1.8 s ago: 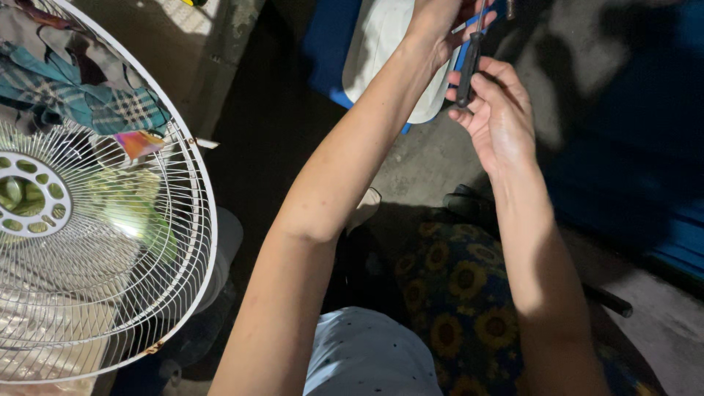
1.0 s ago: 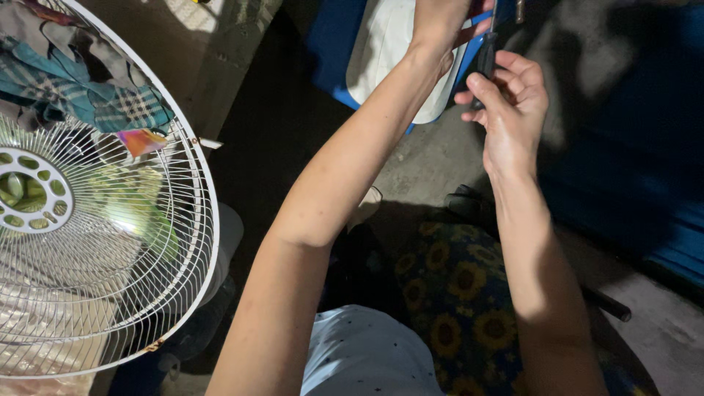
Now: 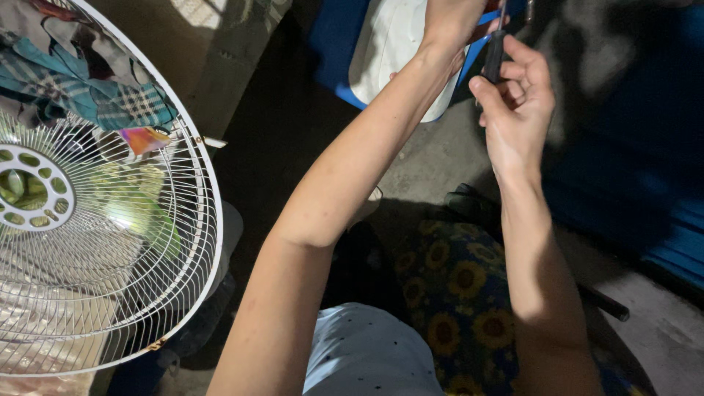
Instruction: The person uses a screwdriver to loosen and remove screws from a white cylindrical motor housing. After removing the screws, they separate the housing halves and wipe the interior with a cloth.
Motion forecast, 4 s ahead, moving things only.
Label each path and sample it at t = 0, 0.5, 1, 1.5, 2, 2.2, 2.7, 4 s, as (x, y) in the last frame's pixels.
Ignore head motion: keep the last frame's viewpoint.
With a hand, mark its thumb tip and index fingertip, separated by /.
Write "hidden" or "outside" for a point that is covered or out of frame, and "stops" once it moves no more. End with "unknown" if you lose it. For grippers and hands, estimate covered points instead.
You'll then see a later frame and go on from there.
black-handled screwdriver: (495, 46) (498, 53) (479, 66) (474, 63) (476, 66) (479, 66) (484, 63) (491, 65)
left hand: outside (503, 12)/(502, 27) (484, 18)/(485, 32) (479, 20)/(483, 33) (483, 21)/(487, 36) (485, 21)/(488, 36) stops
right hand: (473, 85)/(504, 42) (475, 82)/(514, 48) (496, 70)/(486, 64) (498, 65)/(489, 58) (490, 65)/(471, 69) (488, 64)/(473, 67) (485, 58)/(484, 58) (509, 55)/(483, 52)

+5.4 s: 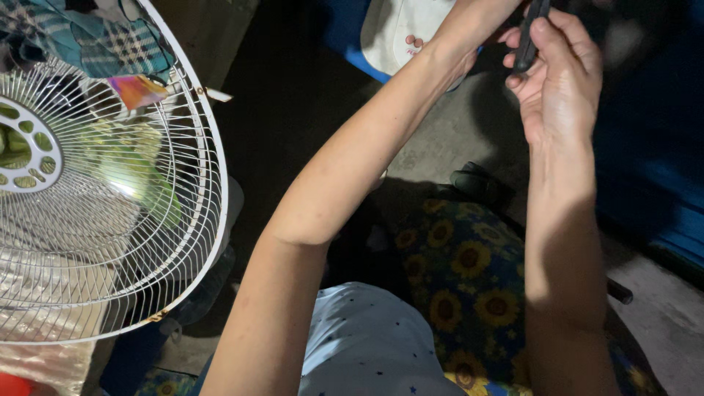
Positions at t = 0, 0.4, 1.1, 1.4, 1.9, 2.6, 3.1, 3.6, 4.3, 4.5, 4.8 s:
black-handled screwdriver: (531, 31) (533, 26) (527, 33) (527, 31) (529, 23) (524, 38) (523, 38) (527, 28) (517, 37) (519, 35) (523, 26)
left hand: outside/(527, 14) outside/(534, 13) outside/(524, 8) outside/(523, 5) outside/(526, 15) outside/(522, 10) outside/(518, 13) outside/(527, 20) outside/(512, 17) outside/(512, 14) outside/(512, 10)
right hand: (542, 21)/(535, 15) (520, 32)/(542, 20) (546, 24)/(531, 15) (533, 24)/(538, 12) (517, 27)/(541, 11) (530, 30)/(539, 20) (534, 29)/(523, 29) (515, 37)/(536, 27) (526, 30)/(510, 32) (524, 28)/(515, 30) (516, 27)/(522, 28)

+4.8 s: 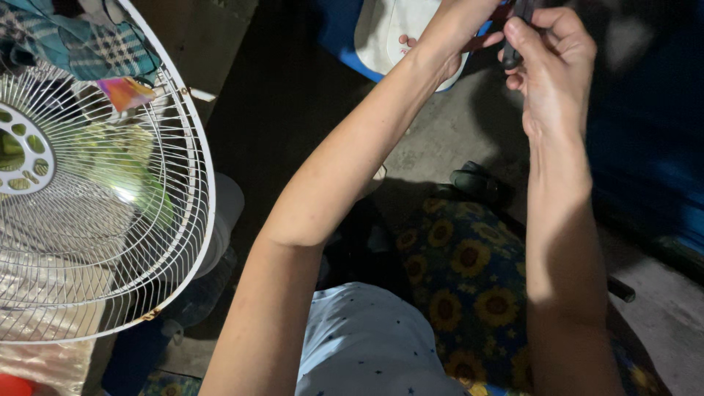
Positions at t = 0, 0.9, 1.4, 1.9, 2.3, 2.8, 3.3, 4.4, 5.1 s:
black-handled screwdriver: (520, 20) (512, 38) (517, 29) (532, 18) (535, 17) (528, 22) (510, 30) (533, 18) outside
left hand: outside/(510, 4) outside/(518, 2) outside/(532, 8) outside outside/(513, 11) outside/(523, 6) outside/(522, 11) unknown
right hand: (513, 21)/(520, 22) (519, 19)/(517, 21) (532, 21)/(507, 25) (519, 24)/(530, 27) (509, 26)/(540, 15) (504, 36)/(548, 3) (526, 23)/(507, 25) (512, 30)/(528, 23) outside

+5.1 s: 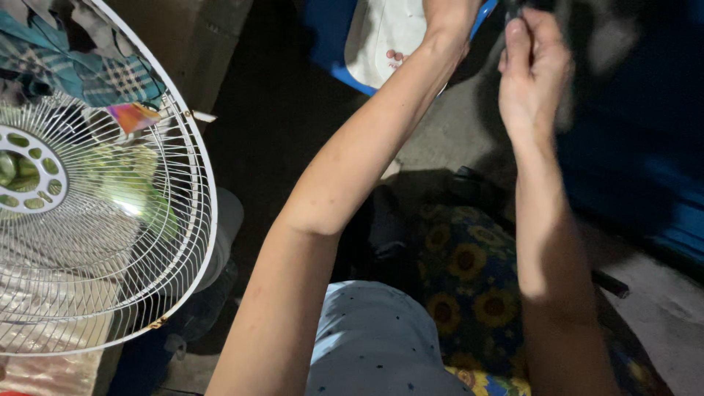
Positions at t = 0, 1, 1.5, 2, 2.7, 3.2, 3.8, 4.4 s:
black-handled screwdriver: (514, 11) (504, 4) outside outside (503, 11) (506, 10) (509, 7) outside
right hand: (515, 22)/(510, 20) (490, 35)/(511, 2) (487, 34)/outside (491, 36)/(511, 2) (499, 53)/(514, 31) (502, 54)/(516, 32) (501, 46)/(516, 24) (535, 10)/outside

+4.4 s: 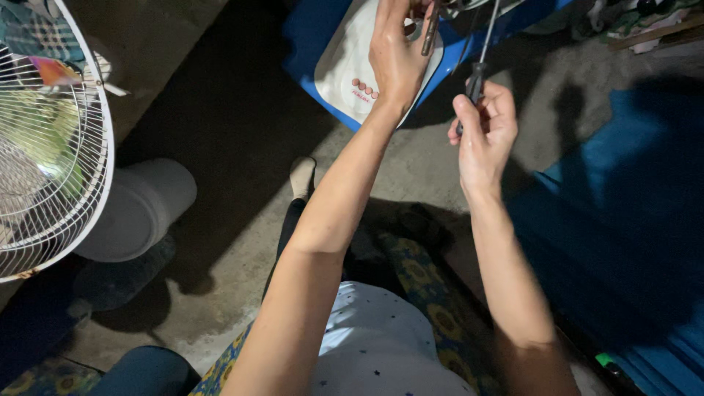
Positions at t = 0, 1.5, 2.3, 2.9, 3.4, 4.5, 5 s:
black-handled screwdriver: (480, 68) (524, 31) outside outside outside outside outside
small metal screw: hidden (407, 20) hidden hidden outside hidden hidden
left hand: (434, 6)/outside (411, 27)/(401, 19) outside outside outside (195, 5)/outside (241, 3)/outside
right hand: (459, 97)/(469, 89) (500, 65)/(514, 52) outside outside outside outside outside

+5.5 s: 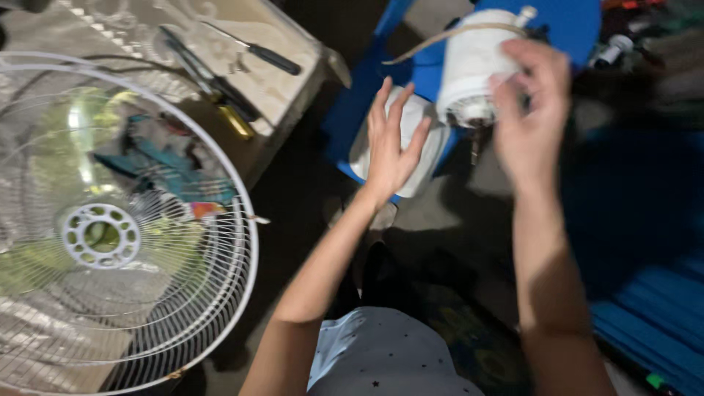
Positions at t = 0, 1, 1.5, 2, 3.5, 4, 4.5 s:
white cylindrical fan motor housing: (482, 68) (493, 42) (488, 47) (484, 51) (475, 56) (478, 57) (480, 54)
left hand: (428, 122)/(410, 85) (462, 87)/(450, 63) (459, 87)/(446, 70) (447, 102)/(442, 80) (455, 99)/(440, 83) (456, 103)/(440, 87) (477, 60)/(438, 57)
right hand: (494, 82)/(507, 57) (510, 94)/(530, 66) (513, 91)/(531, 72) (513, 90)/(529, 74) (468, 53)/(507, 44) (473, 51)/(513, 44) (504, 95)/(520, 76)

